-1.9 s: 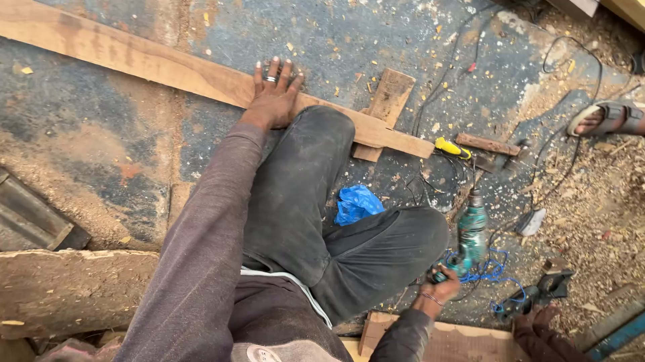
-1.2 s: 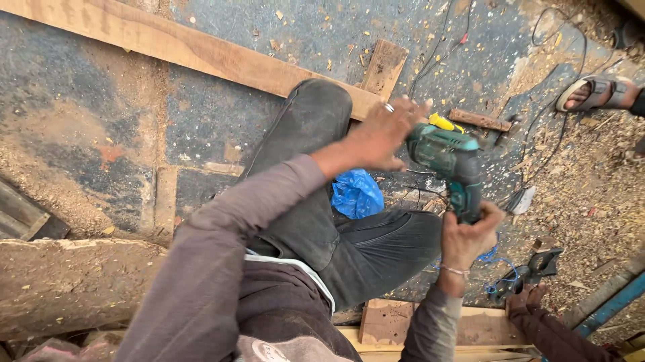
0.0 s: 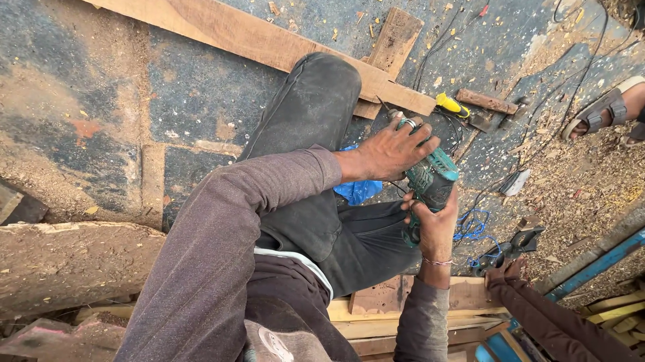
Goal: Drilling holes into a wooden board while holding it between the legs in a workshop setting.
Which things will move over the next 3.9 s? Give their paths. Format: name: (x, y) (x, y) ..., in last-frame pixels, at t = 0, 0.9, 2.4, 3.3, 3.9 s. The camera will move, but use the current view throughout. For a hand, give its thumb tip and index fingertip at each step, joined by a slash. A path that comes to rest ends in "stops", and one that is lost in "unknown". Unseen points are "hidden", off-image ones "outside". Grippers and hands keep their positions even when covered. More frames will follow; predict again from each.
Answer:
teal electric drill: (428, 173) (430, 164) (402, 150) (395, 171) (400, 168)
left hand: (401, 172)/(438, 139) (422, 182)/(431, 136) (438, 183)/(433, 171) (419, 189)/(408, 151) (426, 199)/(381, 151)
right hand: (415, 201)/(428, 178) (413, 197)/(425, 173) (391, 200)/(410, 186) (376, 203)/(389, 176) (387, 208)/(415, 171)

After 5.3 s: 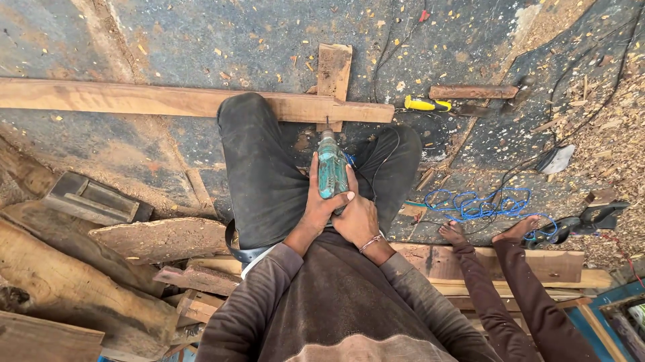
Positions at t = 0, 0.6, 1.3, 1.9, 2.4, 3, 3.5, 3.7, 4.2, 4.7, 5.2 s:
teal electric drill: (332, 173) (332, 172) (331, 172) (333, 171) (363, 179) (375, 151) (376, 149) (377, 149) (375, 153) stops
left hand: (349, 194)/(317, 154) (348, 195)/(316, 155) (349, 194)/(317, 155) (351, 192)/(317, 153) (369, 183)/(367, 166) (358, 158)/(384, 131) (365, 161)/(378, 142) (366, 162)/(379, 145) (365, 162)/(384, 135) (363, 169)/(381, 138) (361, 170)/(379, 140)
right hand: (332, 211)/(354, 163) (331, 209)/(354, 164) (332, 208)/(354, 165) (332, 206)/(355, 163) (359, 193)/(370, 182) (386, 170)/(397, 151) (390, 165)/(392, 142) (391, 162)/(394, 142) (390, 169)/(396, 153) stops

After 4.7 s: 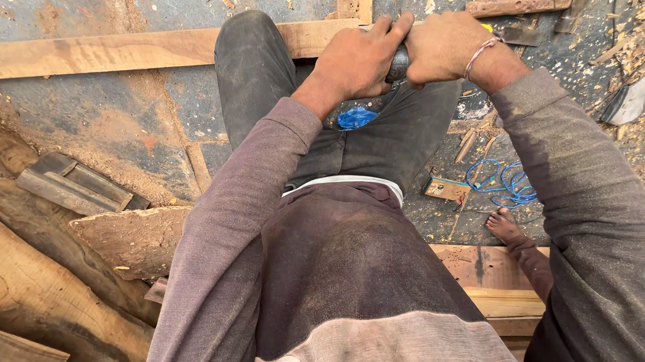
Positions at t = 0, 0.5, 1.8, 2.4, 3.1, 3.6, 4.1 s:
teal electric drill: (398, 63) (396, 61) (394, 48) (393, 39) (395, 48) (396, 55) (392, 62)
left hand: (385, 90)/(407, 12) (383, 86)/(405, 11) (379, 77)/outside (377, 69)/outside (379, 73)/(405, 1) (383, 85)/(404, 14) (385, 89)/(403, 20)
right hand: (423, 82)/(429, 58) (421, 82)/(427, 62) (422, 60)/(434, 45) (420, 54)/(430, 37) (418, 73)/(428, 52) (414, 80)/(424, 61) (411, 88)/(416, 58)

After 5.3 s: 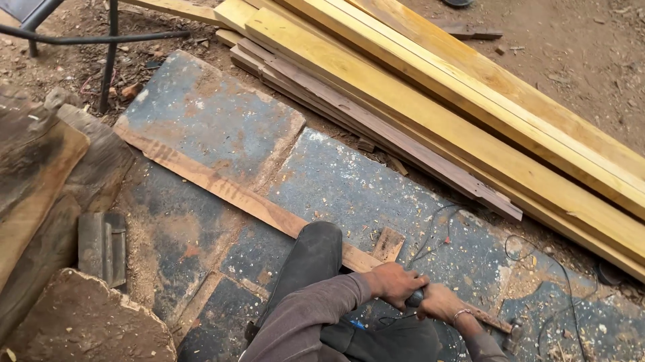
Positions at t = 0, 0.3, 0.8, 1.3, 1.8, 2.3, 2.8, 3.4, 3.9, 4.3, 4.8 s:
teal electric drill: (413, 297) (418, 288) (407, 280) (411, 270) (405, 266) (406, 265) (406, 264) (402, 266) (399, 277) (399, 281) (401, 247)
left hand: (404, 311)/(426, 280) (408, 303)/(428, 273) (401, 295)/(415, 264) (411, 277)/(416, 256) (410, 275)/(414, 255) (412, 278)/(415, 254) (413, 280)/(415, 254) (392, 280)/(406, 251) (384, 285)/(403, 263) (394, 271)/(398, 257) (425, 247)/(400, 229)
right hand: (422, 318)/(429, 311) (426, 310)/(433, 299) (418, 312)/(421, 281) (426, 304)/(429, 271) (416, 296)/(424, 268) (418, 295)/(424, 267) (417, 293)/(426, 267) (412, 294)/(418, 264) (405, 307)/(413, 270) (400, 293)/(409, 269) (398, 270)/(404, 268)

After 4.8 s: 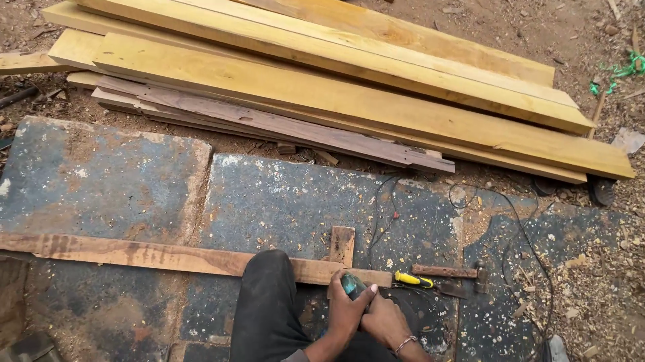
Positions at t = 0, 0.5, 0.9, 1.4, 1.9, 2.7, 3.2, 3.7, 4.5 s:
teal electric drill: (354, 290) (352, 283) (354, 274) (352, 271) (349, 272) stops
left hand: (374, 289)/(346, 271) (372, 280)/(345, 279) (368, 276)/(343, 272) (363, 275)/(338, 270) (362, 275)/(338, 271) (362, 280)/(337, 277) stops
right hand: (360, 317)/(367, 305) (360, 312)/(372, 293) (357, 299)/(372, 277) (353, 297)/(370, 269) (349, 297)/(367, 268) (349, 303)/(368, 273) stops

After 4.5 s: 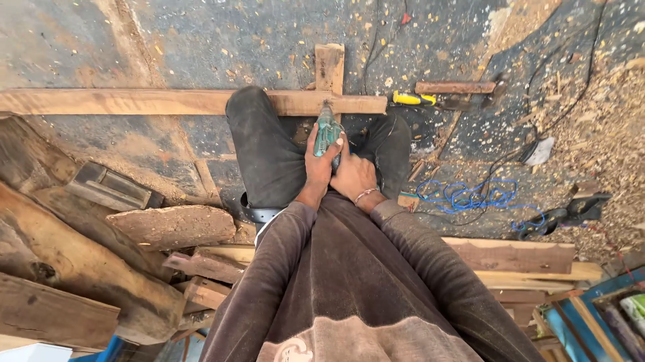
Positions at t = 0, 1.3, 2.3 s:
teal electric drill: (326, 136) (308, 114) (455, 106)
left hand: (339, 142)/(319, 125) (332, 137)/(292, 98) (132, 89)/(90, 53)
right hand: (327, 170)/(346, 129) (325, 148)/(333, 110) (439, 134)/(440, 118)

